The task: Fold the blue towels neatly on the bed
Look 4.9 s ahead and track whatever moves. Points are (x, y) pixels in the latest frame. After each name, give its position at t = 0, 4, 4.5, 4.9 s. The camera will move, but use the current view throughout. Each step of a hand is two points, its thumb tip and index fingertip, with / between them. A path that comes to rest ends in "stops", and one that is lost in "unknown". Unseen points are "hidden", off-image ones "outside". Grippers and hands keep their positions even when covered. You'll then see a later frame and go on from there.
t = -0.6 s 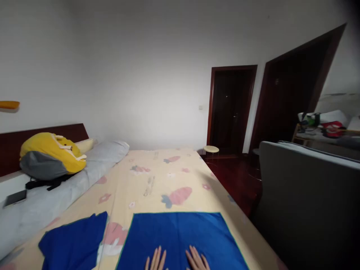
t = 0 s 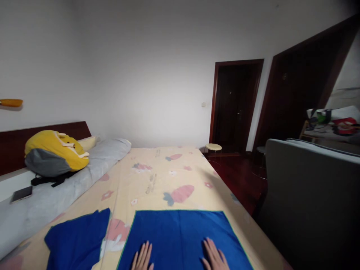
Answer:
blue towel with green trim: (181, 240) (181, 223) (183, 226) (186, 240)
left hand: (154, 263)/(156, 244) (181, 216)/(182, 210) (181, 205)/(181, 208) (158, 191)/(157, 194)

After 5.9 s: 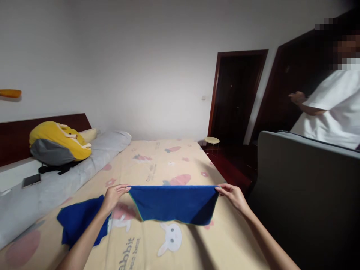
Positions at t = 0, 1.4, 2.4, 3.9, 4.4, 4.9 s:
blue towel with green trim: (174, 203) (174, 199) (176, 239) (176, 240) (176, 242) (176, 233)
left hand: (131, 188)/(130, 187) (136, 219)/(135, 218) outside outside outside (130, 257)/(138, 251)
right hand: (216, 188)/(215, 189) (216, 210)/(215, 210) outside outside outside (223, 255)/(216, 252)

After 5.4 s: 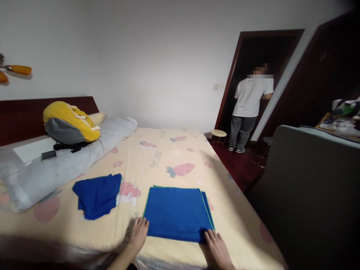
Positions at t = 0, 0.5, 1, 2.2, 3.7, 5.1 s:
left hand: (141, 228)/(148, 222) (163, 233)/(166, 229) (152, 224)/(153, 224) (145, 236)/(153, 223) (164, 252)/(172, 232) (145, 231)/(154, 220)
right hand: (211, 240)/(204, 234) (191, 241)/(185, 232) (199, 230)/(196, 228) (207, 245)/(202, 229) (187, 252)/(180, 235) (205, 233)/(199, 222)

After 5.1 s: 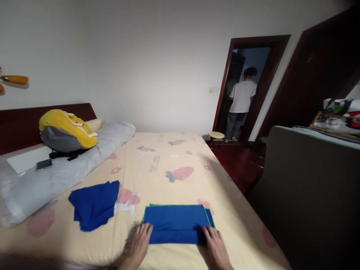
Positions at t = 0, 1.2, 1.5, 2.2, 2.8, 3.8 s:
left hand: (144, 241)/(154, 229) (139, 236)/(145, 231) (147, 238)/(156, 223) (140, 240)/(153, 229) (139, 230)/(145, 220) (141, 236)/(151, 222)
right hand: (207, 240)/(200, 228) (214, 236)/(210, 231) (206, 236)/(199, 223) (212, 240)/(205, 227) (210, 228)/(207, 219) (215, 233)/(205, 220)

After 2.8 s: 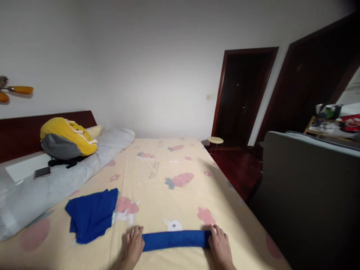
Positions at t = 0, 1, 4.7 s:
blue towel with green trim: (176, 239) (177, 237) (254, 226)
royal blue towel: (92, 214) (92, 214) (112, 210)
left hand: (138, 241)/(144, 229) (139, 247)/(151, 231) (126, 194)/(127, 197)
right hand: (212, 237)/(207, 227) (217, 243)/(206, 228) (232, 243)/(227, 240)

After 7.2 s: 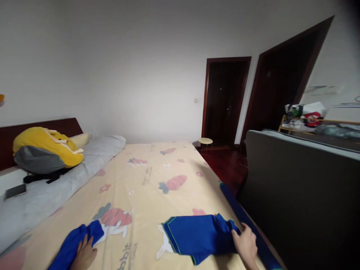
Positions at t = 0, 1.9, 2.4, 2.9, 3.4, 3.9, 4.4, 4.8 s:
blue towel with green trim: (200, 235) (208, 243) (173, 222) (175, 244) (175, 244) (177, 252) (177, 255) (176, 245)
royal blue towel: (76, 242) (67, 249) stops
right hand: (231, 226)/(235, 223) (175, 234)/(178, 236) (225, 206)/(225, 210) (215, 232)/(214, 221) (217, 239)/(214, 233) (209, 233)/(210, 232) (209, 233)/(208, 231) (226, 223)/(223, 221)

